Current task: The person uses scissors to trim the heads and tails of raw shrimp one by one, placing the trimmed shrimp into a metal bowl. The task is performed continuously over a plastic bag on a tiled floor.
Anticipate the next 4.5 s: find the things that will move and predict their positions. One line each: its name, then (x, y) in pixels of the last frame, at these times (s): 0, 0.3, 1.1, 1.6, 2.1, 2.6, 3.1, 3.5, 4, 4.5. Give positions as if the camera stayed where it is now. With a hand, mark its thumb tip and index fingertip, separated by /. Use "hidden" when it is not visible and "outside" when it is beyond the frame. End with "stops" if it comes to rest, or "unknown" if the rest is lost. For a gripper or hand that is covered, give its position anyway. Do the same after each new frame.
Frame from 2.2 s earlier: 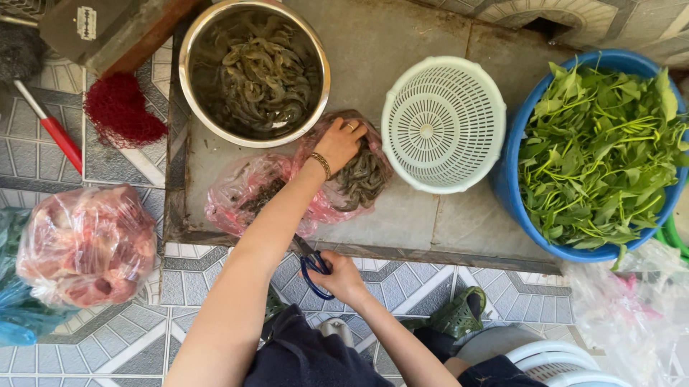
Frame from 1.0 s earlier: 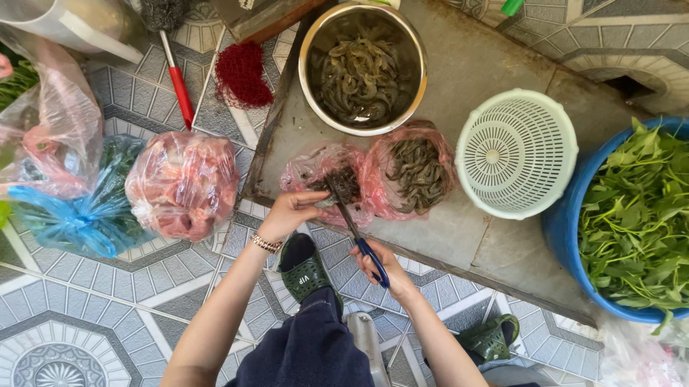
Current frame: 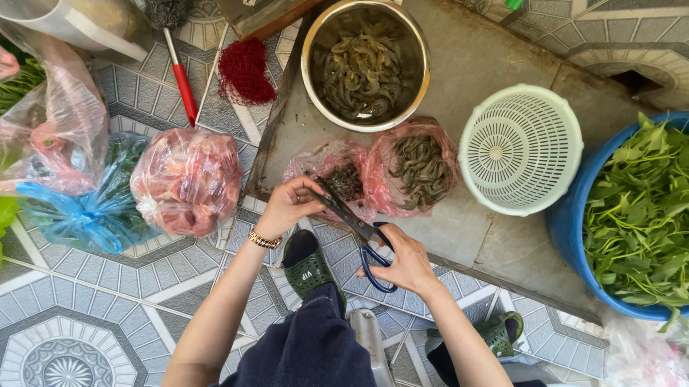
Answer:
blue-handled scissors: (364, 232) (364, 232) (369, 234) (358, 234) (362, 247) (382, 242) (356, 233) (357, 229) stops
raw grey shrimp: hidden hidden hidden hidden hidden (364, 172) (320, 195) (316, 192) (305, 192) (310, 190)
left hand: (320, 204)/(320, 194) (322, 202)/(319, 194) (323, 201)/(318, 193) (374, 118)/(373, 93) (406, 180)/(400, 169) (375, 175)/(375, 165) (323, 201)/(326, 193) (318, 198)/(318, 190) stops
right hand: (359, 275)/(378, 235) (362, 268)/(375, 243) (362, 257)/(375, 251) (359, 252)/(369, 251) (357, 260)/(371, 258) (379, 261)/(378, 258) (358, 258)/(351, 247) (357, 248)/(358, 251) (357, 269)/(374, 241) (356, 259)/(374, 240)

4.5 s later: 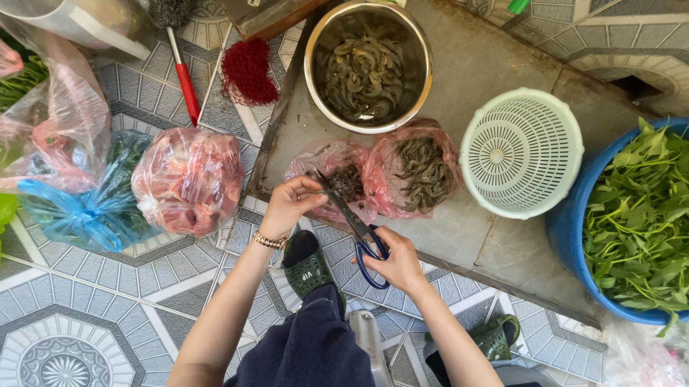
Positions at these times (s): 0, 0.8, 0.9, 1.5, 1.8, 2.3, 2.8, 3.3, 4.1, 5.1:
blue-handled scissors: (361, 230) (359, 231) (360, 231) (372, 232) (375, 231) (370, 238) (372, 242) (377, 241) (366, 228) (366, 228)
raw grey shrimp: (311, 192) (310, 192) (311, 193) (316, 194) (317, 177) hidden hidden hidden hidden hidden
raw grey shrimp: hidden hidden hidden hidden hidden hidden hidden (329, 176) (311, 191) (322, 190)
left hand: (321, 199)/(320, 191) (324, 201)/(322, 192) (325, 200)/(320, 193) (323, 198)/(319, 191) (326, 184)/(322, 176) (410, 160)/(416, 161) (410, 172)/(413, 160) (334, 183)/(336, 172) (322, 200)/(324, 195) (322, 193)/(328, 188)
right hand: (357, 262)/(375, 243) (353, 272)/(373, 238) (359, 264)/(376, 243) (364, 260)/(376, 246) (367, 254)/(374, 245) (361, 262)/(378, 256) (365, 268)/(382, 263) (389, 270)/(371, 260) (362, 269)/(381, 231) (369, 253)/(379, 234)

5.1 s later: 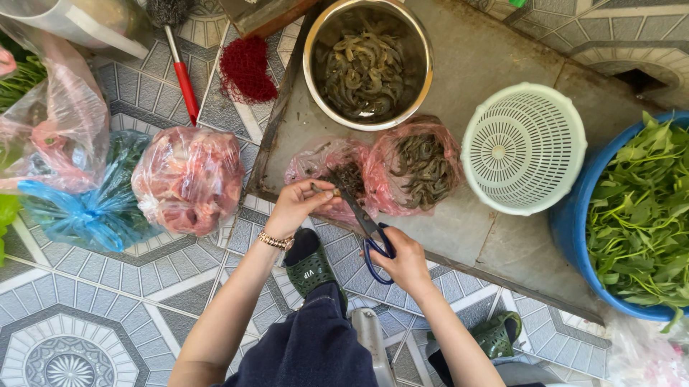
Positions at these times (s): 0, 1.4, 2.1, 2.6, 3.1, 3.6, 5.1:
blue-handled scissors: (369, 228) (375, 244) (388, 238) (356, 227) (359, 224) (364, 228) (377, 227)
raw grey shrimp: hidden hidden (347, 167) (327, 192) (319, 186) (309, 187) (322, 185)
left hand: (326, 194)/(331, 189) (418, 154)/(422, 151) (346, 174)/(348, 163) (324, 196)/(329, 190) (318, 190)/(322, 183) (320, 196)/(320, 187) (331, 192)/(325, 183)
right hand: (372, 253)/(383, 234) (372, 263)/(384, 261) (389, 265)/(383, 256) (359, 245)/(348, 241) (362, 241)/(357, 245) (359, 267)/(378, 237) (377, 246)/(379, 245)

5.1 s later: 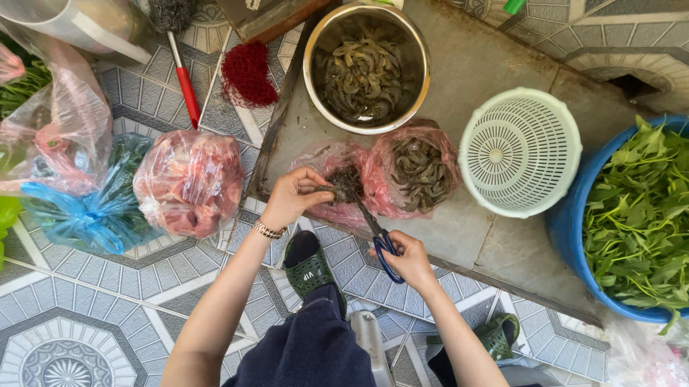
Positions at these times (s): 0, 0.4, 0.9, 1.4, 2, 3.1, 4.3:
blue-handled scissors: (375, 229) (364, 235) (365, 248) (380, 241) (354, 232) (361, 229) (363, 231)
raw grey shrimp: hidden hidden hidden (370, 171) (319, 198) (313, 191) (316, 190)
left hand: (329, 195)/(323, 187) (366, 126)/(359, 96) (396, 181)/(398, 175) (370, 179)/(370, 166) (321, 202)/(324, 194) stops
right hand: (376, 248)/(378, 247) (365, 255)/(374, 252) (362, 263)/(376, 263) (377, 265)/(378, 259) (353, 249)/(350, 251) (354, 269)/(373, 233) (357, 275)/(378, 243)

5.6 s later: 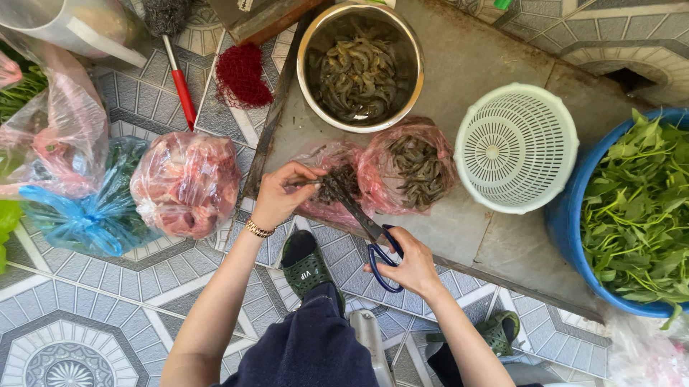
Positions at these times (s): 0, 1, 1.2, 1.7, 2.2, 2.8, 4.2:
blue-handled scissors: (371, 229) (365, 230) (365, 231) (371, 231) (369, 237) (369, 239) (369, 247)
raw grey shrimp: (308, 182) (310, 175) (308, 175) (317, 171) hidden hidden hidden
left hand: (315, 186)/(311, 180) (315, 176)/(313, 169) (314, 175)/(314, 169) (319, 177)/(318, 166) (398, 154)/(407, 151) (401, 139)/(410, 122) (393, 190)/(392, 181)
right hand: (365, 268)/(385, 238) (365, 258)/(379, 239) (365, 256)/(375, 251) (364, 259)/(383, 250) (369, 263)/(383, 258) (367, 266)/(384, 265) (367, 267)/(380, 265)

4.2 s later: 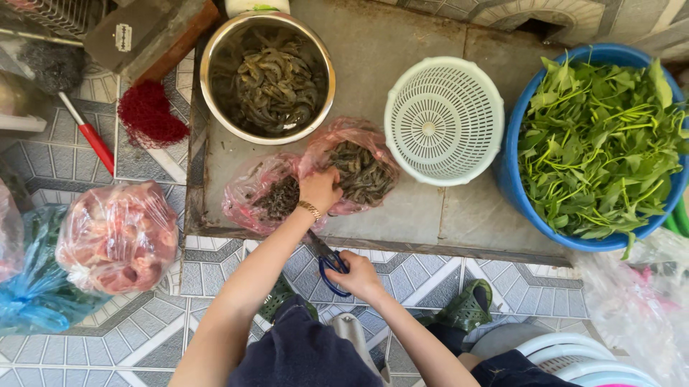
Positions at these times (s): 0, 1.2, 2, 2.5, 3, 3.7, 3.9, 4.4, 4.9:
blue-handled scissors: (325, 253) (307, 234) (296, 237) (298, 236) (297, 238) (312, 235) (310, 239) (316, 247) (320, 253)
raw grey shrimp: hidden (251, 206) (238, 210) (241, 214) (239, 212) (243, 186) hidden hidden hidden
left hand: (337, 190)/(334, 182) (256, 214)/(254, 204) (253, 219)/(252, 209) (254, 218)/(250, 212) (255, 220)/(252, 210) (250, 190)/(245, 180) (272, 134)/(262, 109) (356, 159)/(356, 157) (354, 165)/(355, 164)
right hand: (327, 273)/(341, 267) (314, 252)/(317, 255) (301, 278)/(316, 247) (301, 266)/(317, 253) (300, 283)/(314, 241) (311, 254)/(327, 252) (314, 255)/(316, 253) (312, 266)/(330, 263) (319, 268)/(334, 263)

